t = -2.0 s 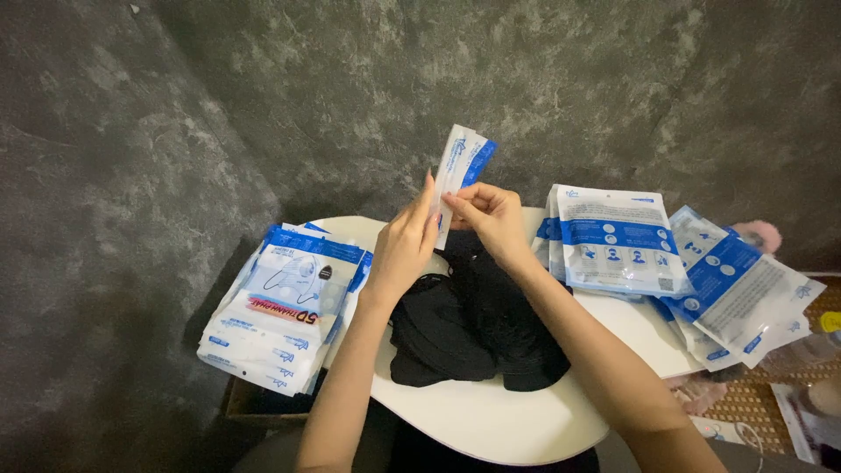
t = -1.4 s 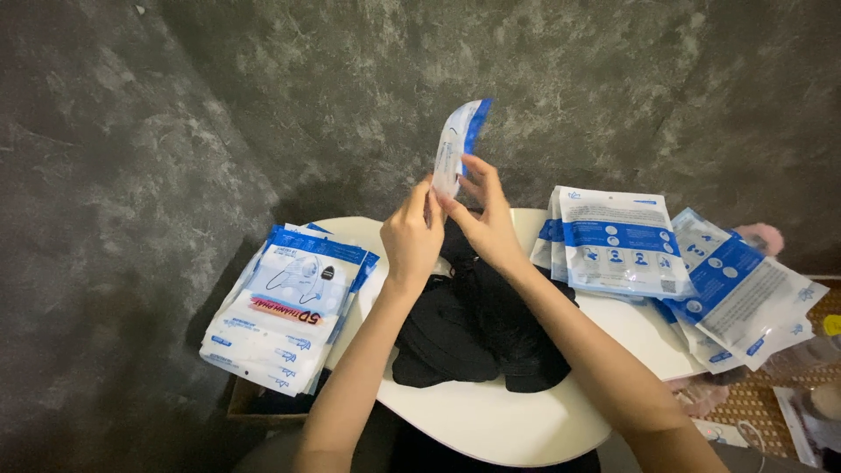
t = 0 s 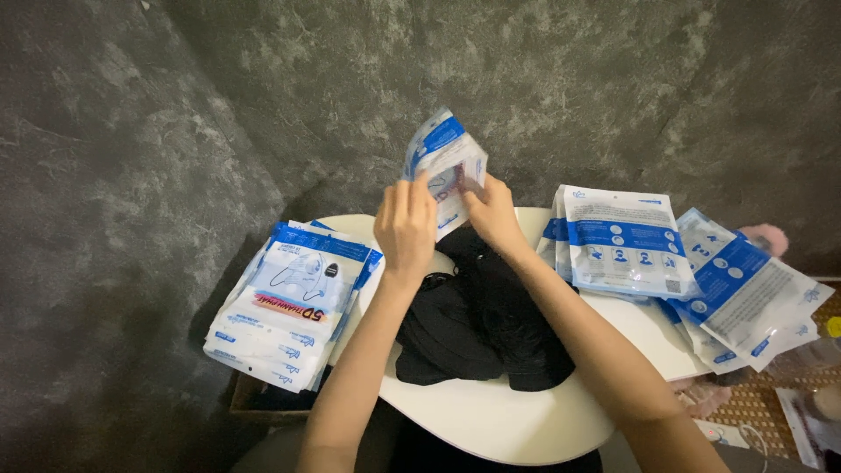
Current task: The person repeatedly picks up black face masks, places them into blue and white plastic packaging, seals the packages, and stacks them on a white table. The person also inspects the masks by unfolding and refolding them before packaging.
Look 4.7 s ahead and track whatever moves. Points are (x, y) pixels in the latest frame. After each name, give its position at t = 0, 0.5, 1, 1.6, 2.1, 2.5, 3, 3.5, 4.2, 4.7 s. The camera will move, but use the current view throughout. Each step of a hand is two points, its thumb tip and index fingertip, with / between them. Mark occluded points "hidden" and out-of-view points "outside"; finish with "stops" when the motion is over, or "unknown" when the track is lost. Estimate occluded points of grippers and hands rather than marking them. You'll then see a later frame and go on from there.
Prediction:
blue and white plastic mask pouch: (443, 160) (443, 172) (405, 166) (409, 170) (410, 171) (401, 175) (398, 162) (430, 142) (417, 150) (406, 146)
small stack of black face masks: (463, 244) (463, 244) (463, 244) (461, 234) (466, 223) (489, 189) (465, 192) (498, 177) (487, 186) (472, 184)
left hand: (421, 185)/(425, 176) (432, 193)/(420, 166) (412, 201)/(401, 162) (418, 207)/(404, 167) (418, 209)/(405, 168) (412, 210)/(395, 172) (423, 205)/(407, 168) (462, 222)/(469, 174) (452, 185)/(437, 167) (443, 182)/(423, 167)
right hand: (468, 191)/(460, 183) (454, 191)/(447, 178) (469, 185)/(470, 162) (455, 235)/(491, 217) (460, 225)/(494, 195) (482, 183)/(494, 172) (464, 183)/(475, 173) (495, 157)/(509, 148) (480, 173)/(494, 162) (468, 184)/(475, 182)

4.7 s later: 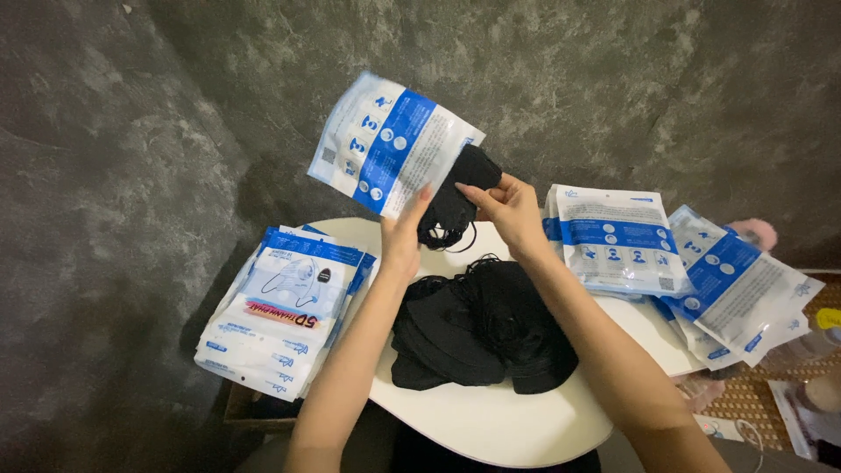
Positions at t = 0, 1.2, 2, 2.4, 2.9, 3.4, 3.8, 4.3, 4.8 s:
blue and white plastic mask pouch: (394, 148) (425, 152) (430, 158) (428, 160) (476, 131) (448, 215) (437, 209) (435, 214) (449, 184)
small stack of black face masks: (460, 188) (492, 177) hidden hidden hidden hidden hidden hidden hidden
left hand: (432, 184)/(412, 169) (457, 199)/(444, 181) (451, 201)/(436, 184) (447, 199)/(434, 184) (438, 187)/(388, 173) (420, 191)/(415, 194) (412, 181)/(401, 179) (412, 187)/(413, 192) (402, 186)/(395, 166)
right hand: (458, 186)/(465, 183) (467, 181)/(473, 178) (452, 193)/(451, 189) (461, 191)/(459, 194) (489, 163)/(498, 156) (471, 193)/(475, 167) (454, 180)/(458, 183) (449, 184)/(448, 189) (491, 160)/(491, 150)

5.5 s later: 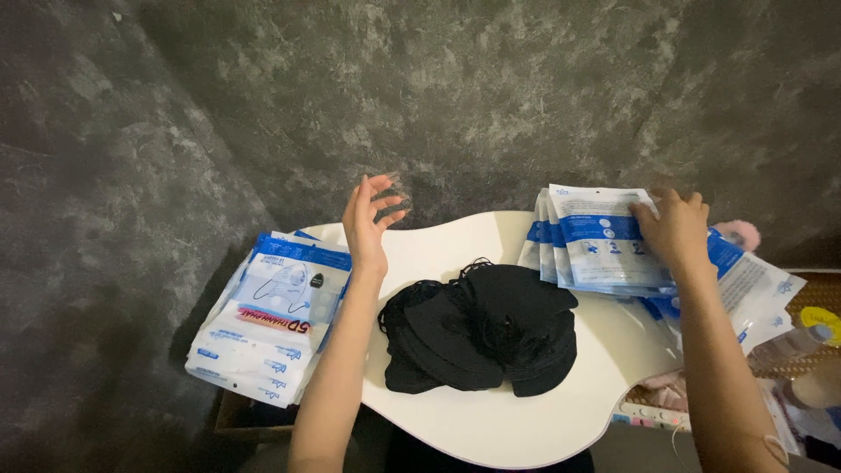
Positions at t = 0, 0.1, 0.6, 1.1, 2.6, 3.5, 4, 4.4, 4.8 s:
large pile of black face masks: (477, 330) (477, 330) (477, 330) (476, 328) (458, 299) stops
bunch of folded black face masks: hidden hidden hidden hidden (457, 235) (423, 183) (407, 180) (459, 210) (471, 204)
left hand: (364, 182)/(386, 180) (364, 182)/(385, 179) (413, 246)/(402, 229) (457, 322)/(438, 288) (443, 230)/(439, 224) (399, 168)/(394, 176) (373, 168)/(382, 174) (428, 183)/(442, 185) (462, 206)/(464, 201)
right hand: (635, 205)/(652, 190) (635, 205)/(651, 193) (468, 282)/(462, 263) (515, 388)/(494, 300) (476, 212)/(476, 187) (469, 247)/(483, 222) (472, 224)/(471, 221) (490, 203)/(493, 205) (497, 195)/(511, 193)

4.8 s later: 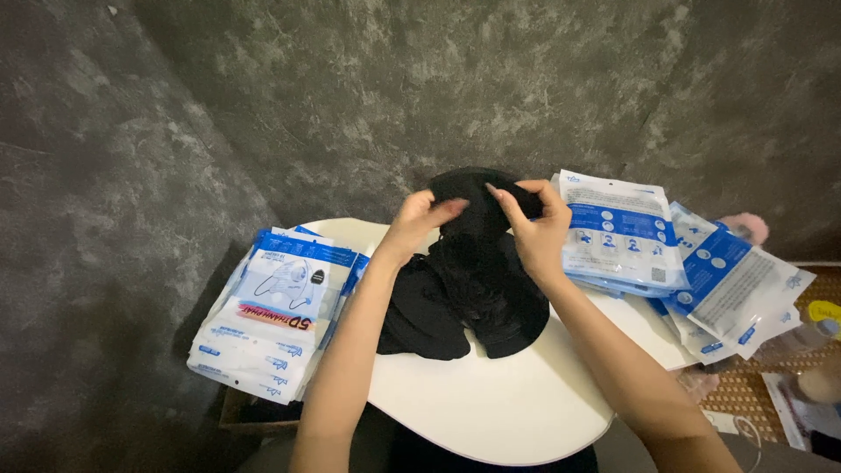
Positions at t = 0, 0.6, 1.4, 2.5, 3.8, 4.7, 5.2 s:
bunch of folded black face masks: (473, 201) (415, 173) (458, 197) (427, 181) (461, 203) (410, 176) (462, 206)
left hand: (464, 203)/(467, 198) (384, 184)/(385, 181) (433, 187)/(442, 180) (408, 176)/(406, 165) (437, 186)/(451, 177) (394, 172)/(387, 167) (439, 195)/(448, 187)
right hand: (499, 191)/(514, 190) (467, 256)/(479, 222) (479, 186)/(487, 188) (472, 238)/(487, 225) (495, 185)/(501, 192) (482, 224)/(487, 207) (482, 197)/(497, 196)

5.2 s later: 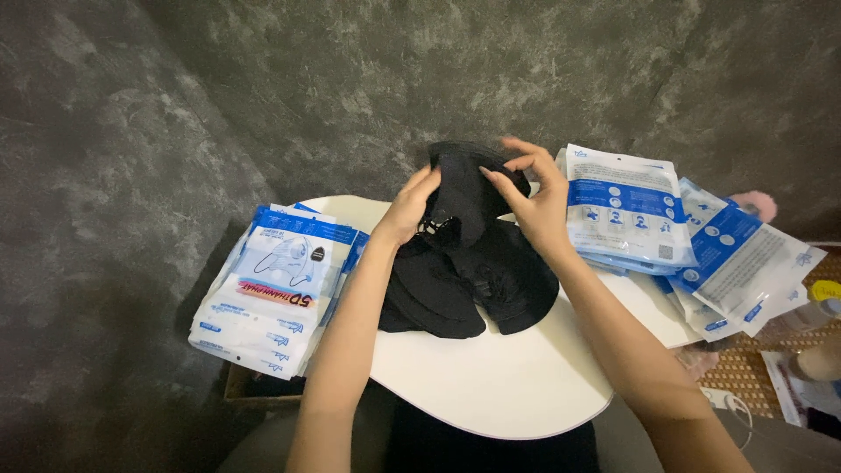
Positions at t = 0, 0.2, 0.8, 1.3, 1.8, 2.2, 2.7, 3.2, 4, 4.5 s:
bunch of folded black face masks: (467, 181) (467, 181) (434, 157) (420, 150) (431, 151) (469, 186) (412, 146) (417, 149) (463, 175) (433, 154)
left hand: (443, 170)/(452, 162) (464, 174)/(468, 157) (420, 143)/(419, 138) (402, 144)/(402, 136) (420, 151)/(416, 148) (435, 168)/(447, 154) (397, 142)/(389, 128) (401, 142)/(393, 128) (446, 169)/(448, 156) (422, 147)/(407, 137)
right hand: (488, 172)/(504, 171) (488, 171)/(503, 171) (462, 253)/(483, 215) (471, 225)/(481, 202) (492, 183)/(494, 184) (497, 167)/(512, 167) (468, 233)/(483, 211) (476, 238)/(491, 211) (496, 170)/(507, 172) (511, 167)/(507, 150)

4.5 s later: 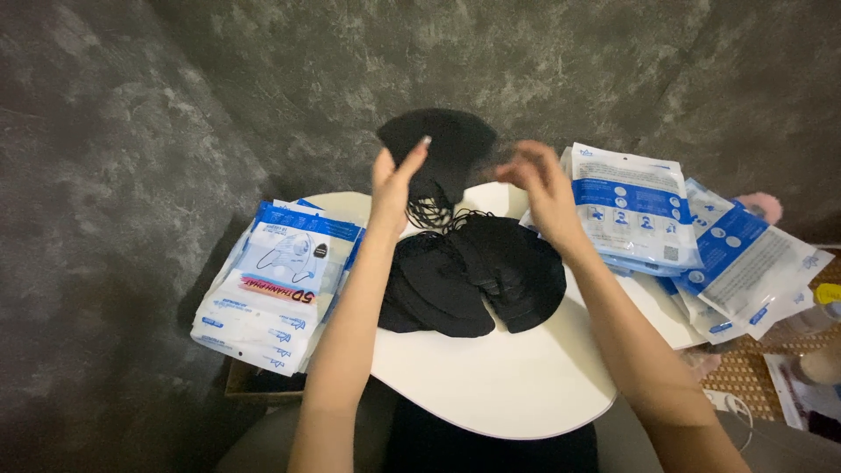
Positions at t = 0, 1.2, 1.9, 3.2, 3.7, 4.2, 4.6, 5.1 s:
bunch of folded black face masks: (439, 150) (427, 146) (431, 151) (426, 148) (410, 143) (463, 174) (436, 154) (419, 151)
left hand: (428, 143)/(414, 133) (416, 141)/(406, 129) (416, 148)/(408, 136) (411, 144)/(401, 128) (400, 146)/(376, 142) (435, 154)/(447, 140) (422, 151)/(411, 138) (411, 143)/(398, 130)
right hand: (518, 164)/(514, 147) (473, 219)/(472, 206) (469, 218)/(466, 206) (481, 237)/(500, 209) (486, 196)/(495, 194) (484, 160)/(496, 165) (494, 158)/(493, 168) (496, 286)/(486, 219)

